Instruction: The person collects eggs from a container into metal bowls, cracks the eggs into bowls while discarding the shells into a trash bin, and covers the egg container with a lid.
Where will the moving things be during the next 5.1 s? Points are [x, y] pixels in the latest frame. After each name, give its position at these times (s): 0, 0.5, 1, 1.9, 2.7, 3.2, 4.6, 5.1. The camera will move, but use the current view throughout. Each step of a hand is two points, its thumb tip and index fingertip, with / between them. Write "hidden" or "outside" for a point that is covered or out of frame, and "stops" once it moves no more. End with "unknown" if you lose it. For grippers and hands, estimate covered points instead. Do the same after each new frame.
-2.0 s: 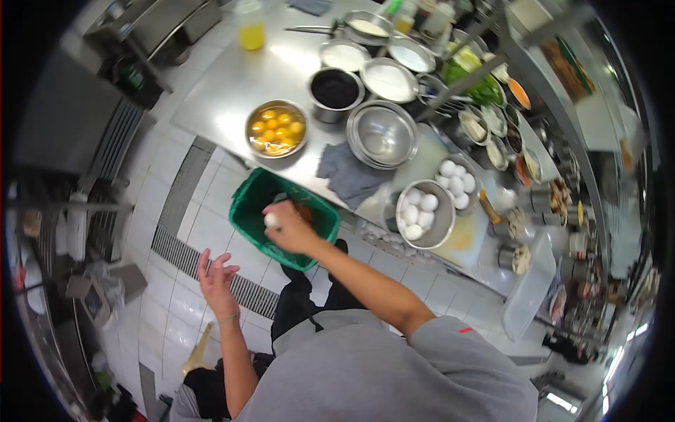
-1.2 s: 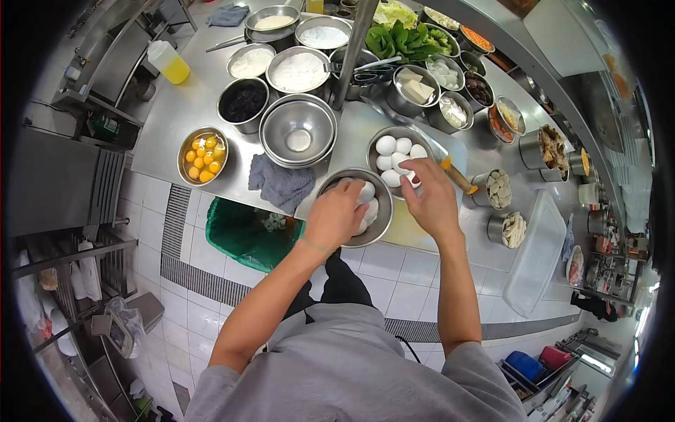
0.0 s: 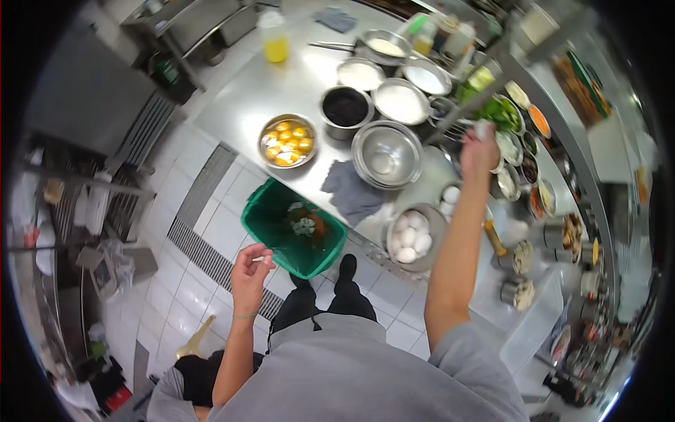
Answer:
white egg: [483, 130] [291, 129] [285, 126] [272, 228] hidden hidden hidden hidden
white egg: hidden hidden hidden hidden [416, 220] [490, 141] [281, 120] [295, 159]
left hand: [270, 258]/[264, 245] [233, 266]/[230, 256] [210, 282]/[210, 276] [233, 248]/[228, 239] [400, 224]/[405, 208] [396, 230]/[388, 210] [226, 287]/[216, 277] [230, 267]/[219, 255]
right hand: [488, 124]/[481, 120] [290, 134]/[293, 114] [281, 134]/[288, 122] [273, 230]/[275, 212] [417, 236]/[418, 235] [494, 140]/[489, 133] [275, 129]/[286, 114] [278, 171]/[289, 151]

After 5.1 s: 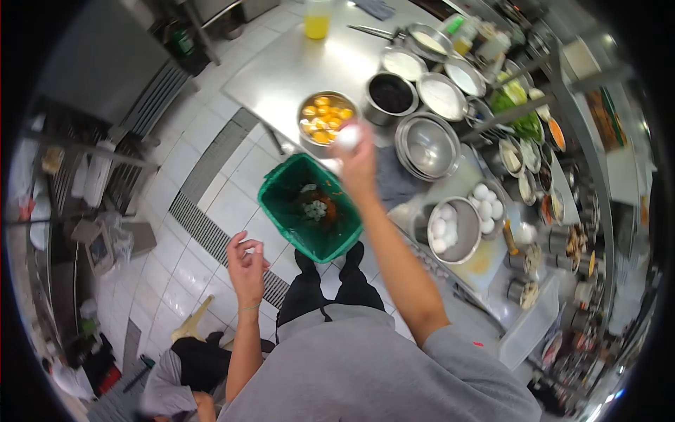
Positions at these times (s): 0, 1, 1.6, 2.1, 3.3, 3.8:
white egg: hidden [448, 224] [524, 135] [489, 135] [343, 84] [335, 168]
left hand: [262, 247]/[248, 233] [432, 246]/[424, 224] [373, 247]/[361, 226] [299, 240]/[285, 225] [247, 267]/[237, 261] [254, 260]/[246, 251]
right hand: [329, 147]/[341, 128] [444, 231]/[456, 215] [527, 126]/[518, 123] [489, 128]/[485, 125] [328, 92]/[345, 77] [324, 171]/[331, 152]

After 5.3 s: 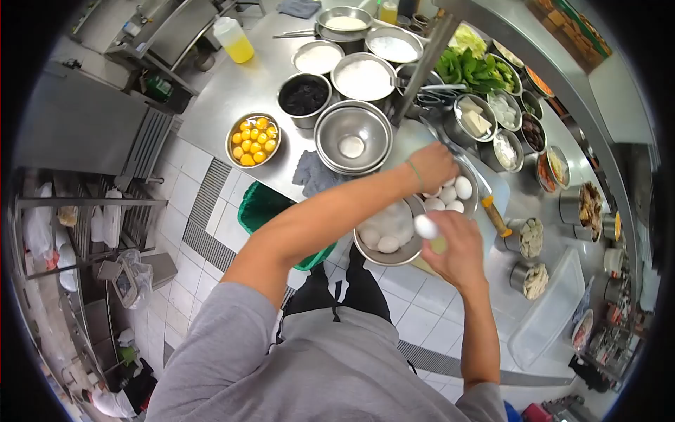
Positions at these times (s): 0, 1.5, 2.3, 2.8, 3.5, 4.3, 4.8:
white egg: hidden [458, 211] [467, 209] [402, 221] hidden hidden hidden
white egg: hidden hidden hidden [350, 202] [443, 114] [449, 84] [247, 140]
left hand: [435, 183]/[443, 172] [392, 243]/[386, 242] [387, 252]/[391, 236] [345, 218]/[341, 193] [362, 177]/[360, 156] [260, 237]/[262, 225] [241, 150]/[242, 131]
right hand: [433, 236]/[438, 211] [474, 211]/[474, 201] [460, 222]/[473, 201] [387, 248]/[397, 226] [437, 114]/[443, 102] [458, 79]/[445, 77] [252, 127]/[249, 137]

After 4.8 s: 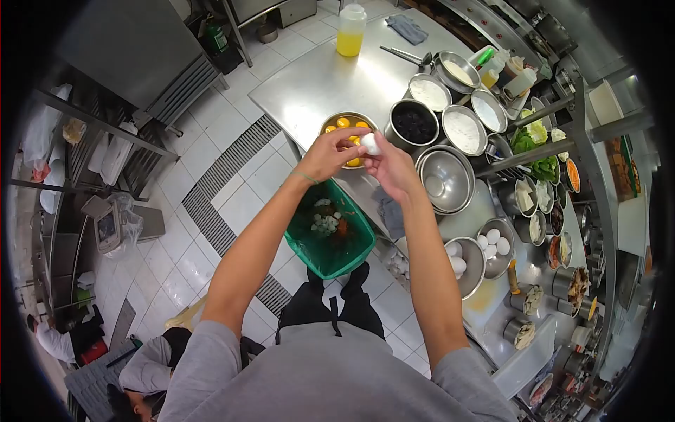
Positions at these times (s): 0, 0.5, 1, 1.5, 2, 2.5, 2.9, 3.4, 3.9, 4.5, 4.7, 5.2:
small steel mixing bowl: [445, 178] [445, 178] [445, 178] [445, 178] [445, 178] [445, 178] [445, 178] [445, 178] [444, 178] [302, 207] [292, 208] [286, 195]
white egg: [370, 143] [346, 129] [350, 129] [353, 134] [358, 135] [345, 112] [325, 165] [433, 212] [496, 254] [453, 246] [411, 209] [345, 146]
left hand: [365, 151]/[367, 131] [348, 133]/[347, 122] [353, 130]/[350, 123] [353, 138]/[354, 127] [356, 140]/[366, 128] [343, 115]/[343, 105] [316, 166]/[322, 155] [423, 201]/[422, 187] [425, 167]/[420, 156] [282, 221]/[281, 216] [278, 229]/[277, 231] [269, 213]/[263, 213]
right hand: [382, 134]/[369, 140] [353, 133]/[353, 127] [354, 131]/[352, 126] [364, 141]/[359, 131] [376, 139]/[373, 128] [398, 139]/[404, 131] [336, 218]/[345, 200] [428, 229]/[435, 221] [488, 268]/[495, 264] [453, 262]/[457, 254] [421, 227]/[416, 217] [362, 145]/[360, 143]

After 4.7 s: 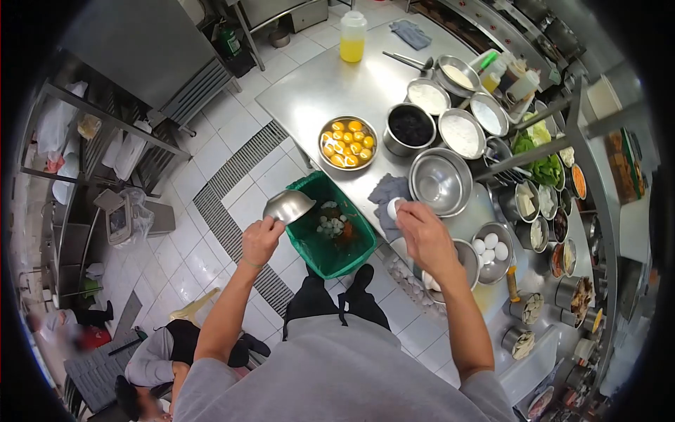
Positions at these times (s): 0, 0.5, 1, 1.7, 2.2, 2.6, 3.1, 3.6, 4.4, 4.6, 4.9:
small steel mixing bowl: [289, 206] [282, 193] [302, 201] [299, 202] [284, 191] [268, 164] [303, 122] [296, 109] [310, 96] stops
white egg: [397, 208] [340, 148] [339, 147] [338, 149] [341, 141] [353, 108] [328, 93] [292, 98] [321, 225] [317, 218] [321, 209]
left hand: [275, 225]/[274, 226] [268, 210]/[263, 209] [294, 221]/[287, 222] [293, 222]/[286, 224] [277, 213]/[268, 216] [259, 188]/[251, 191] [286, 137]/[278, 137] [280, 123]/[272, 122] [294, 103]/[291, 112] [281, 108]/[286, 118] [263, 140]/[265, 145]
right hand: [406, 225]/[402, 216] [355, 147]/[354, 146] [352, 148]/[356, 140] [352, 150]/[352, 147] [361, 141]/[351, 143] [374, 116]/[360, 112] [337, 106]/[332, 101] [297, 105]/[298, 102] [321, 237]/[324, 233] [317, 231]/[320, 227] [321, 227]/[324, 221]

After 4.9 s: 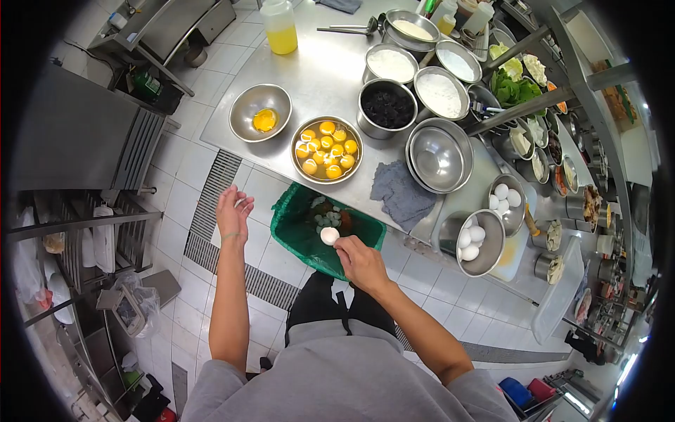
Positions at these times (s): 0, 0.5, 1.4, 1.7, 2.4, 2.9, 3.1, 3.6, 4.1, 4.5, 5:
white egg: hidden hidden [521, 202] [514, 195] [507, 241] hidden hidden hidden hidden hidden hidden
white egg: hidden hidden hidden hidden [530, 216] [530, 216] [512, 212] [508, 204] [531, 250] [498, 233] hidden
left hand: [231, 185]/[235, 188] [236, 200]/[238, 200] [508, 215]/[512, 202] [489, 207]/[499, 190] [460, 251]/[473, 239] [498, 219]/[504, 212] [499, 200]/[507, 192] [492, 197]/[502, 184] [514, 210]/[525, 192] [470, 238]/[482, 225] [462, 255]/[450, 242]
right hand: [338, 254]/[339, 247] [347, 256]/[348, 248] [524, 216]/[527, 202] [515, 200]/[515, 190] [510, 248]/[517, 234] [513, 233]/[515, 226] [511, 215]/[510, 204] [507, 208]/[508, 193] [520, 255]/[529, 240] [485, 249]/[490, 237] [503, 210]/[510, 196]

